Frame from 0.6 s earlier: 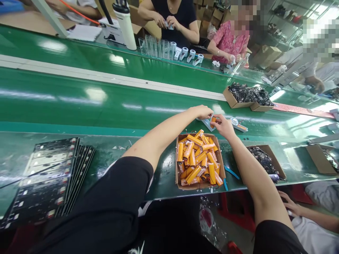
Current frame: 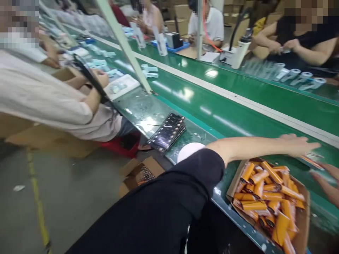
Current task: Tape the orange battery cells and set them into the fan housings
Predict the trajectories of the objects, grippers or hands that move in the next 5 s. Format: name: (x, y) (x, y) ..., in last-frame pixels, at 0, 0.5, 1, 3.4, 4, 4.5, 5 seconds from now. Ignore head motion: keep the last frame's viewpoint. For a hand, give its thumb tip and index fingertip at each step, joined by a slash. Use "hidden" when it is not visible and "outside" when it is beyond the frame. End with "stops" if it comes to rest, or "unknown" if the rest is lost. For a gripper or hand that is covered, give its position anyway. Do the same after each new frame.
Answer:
white tape roll: (191, 152) (191, 152) (197, 144) (212, 150) stops
thin black edge strip: (158, 126) (158, 126) (158, 126) (153, 110) hidden hidden hidden
black circuit board panel: (166, 131) (166, 131) (166, 131) (166, 131) (171, 127) (172, 116) (197, 175)

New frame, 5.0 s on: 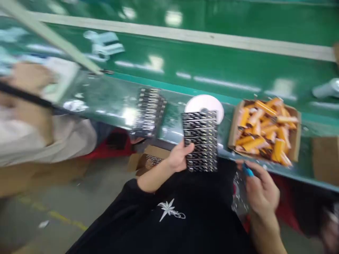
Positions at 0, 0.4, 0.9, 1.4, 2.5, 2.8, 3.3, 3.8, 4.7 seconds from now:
black circuit board panel: (201, 141) (195, 131) (195, 131) (194, 130) (205, 130) (209, 134) (209, 127) (204, 142) (208, 148)
left hand: (198, 149)/(202, 137) (203, 149)/(192, 128) (204, 152)/(194, 128) (204, 150)/(194, 127) (209, 159)/(209, 159) (214, 161)/(212, 164) (213, 156)/(215, 145) (207, 153)/(206, 148) (209, 158)/(208, 155)

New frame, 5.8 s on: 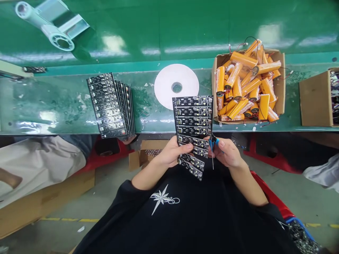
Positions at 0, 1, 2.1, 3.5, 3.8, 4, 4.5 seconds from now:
blue-handled cutters: (213, 143) (211, 145) (215, 138) (299, 98) (290, 108) stops
black circuit board panel: (193, 133) (191, 147) (193, 150) (192, 152) (191, 151) (195, 158) (204, 166)
left hand: (193, 147)/(198, 143) (191, 134)/(193, 132) (192, 136)/(193, 135) (192, 137)/(195, 132) (194, 144)/(192, 144) (206, 157)/(198, 157) (212, 159)/(199, 164)
right hand: (218, 141)/(204, 146) (215, 144)/(209, 156) (215, 140)/(203, 131) (290, 99)/(295, 91) unknown

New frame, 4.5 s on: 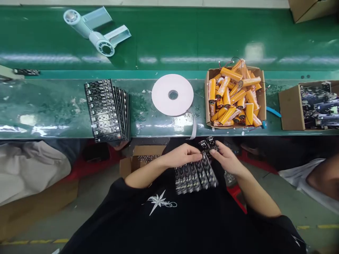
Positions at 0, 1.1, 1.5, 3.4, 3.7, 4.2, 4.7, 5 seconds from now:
black circuit board panel: (197, 168) (201, 153) (203, 158) (200, 160) (210, 156) (213, 161) (205, 172) (210, 164)
thin black edge strip: hidden (220, 140) (236, 140) (203, 129) (176, 164) (178, 154) (174, 177) (168, 165)
left hand: (205, 160)/(193, 167) (198, 145)/(197, 146) (203, 147)/(189, 156) (193, 146)/(190, 153) (209, 160)/(208, 156) (207, 158)/(207, 174) (206, 176)/(199, 182) (208, 186)/(198, 194)
right hand: (208, 150)/(203, 149) (200, 160)/(198, 150) (206, 157)/(205, 154) (322, 114)/(317, 108) (222, 159)/(218, 151) (225, 163)/(222, 165) (207, 173)/(206, 174) (202, 158)/(210, 164)

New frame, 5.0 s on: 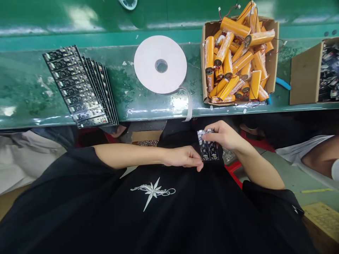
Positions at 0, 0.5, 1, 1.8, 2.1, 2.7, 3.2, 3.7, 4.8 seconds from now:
white tape roll: (160, 64) (160, 64) (160, 64) (160, 68) (111, 41) (138, 64) (174, 79) (185, 84) (191, 77)
black circuit board panel: (208, 145) (197, 149) hidden hidden hidden hidden hidden hidden hidden
thin black edge strip: (165, 148) (158, 137) (153, 129) hidden hidden hidden hidden hidden hidden
orange battery cell: hidden hidden hidden hidden hidden (236, 61) (244, 83) (239, 108) (235, 99)
left hand: (206, 167)/(196, 175) (196, 156)/(192, 159) (155, 133)/(154, 131) (173, 104)/(165, 74) (160, 100)/(131, 66) (161, 102)/(145, 75) (173, 107)/(178, 87) (177, 111)/(189, 92) (183, 107)/(200, 94)
right hand: (200, 140)/(209, 146) (193, 138)/(196, 142) unknown

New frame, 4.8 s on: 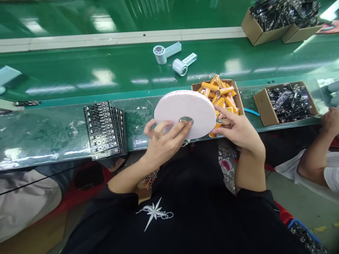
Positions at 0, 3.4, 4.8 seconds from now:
white tape roll: (185, 116) (133, 121) (150, 122)
orange battery cell: (216, 127) (227, 49) hidden
right hand: (211, 132)/(213, 109) (224, 54)/(229, 47) unknown

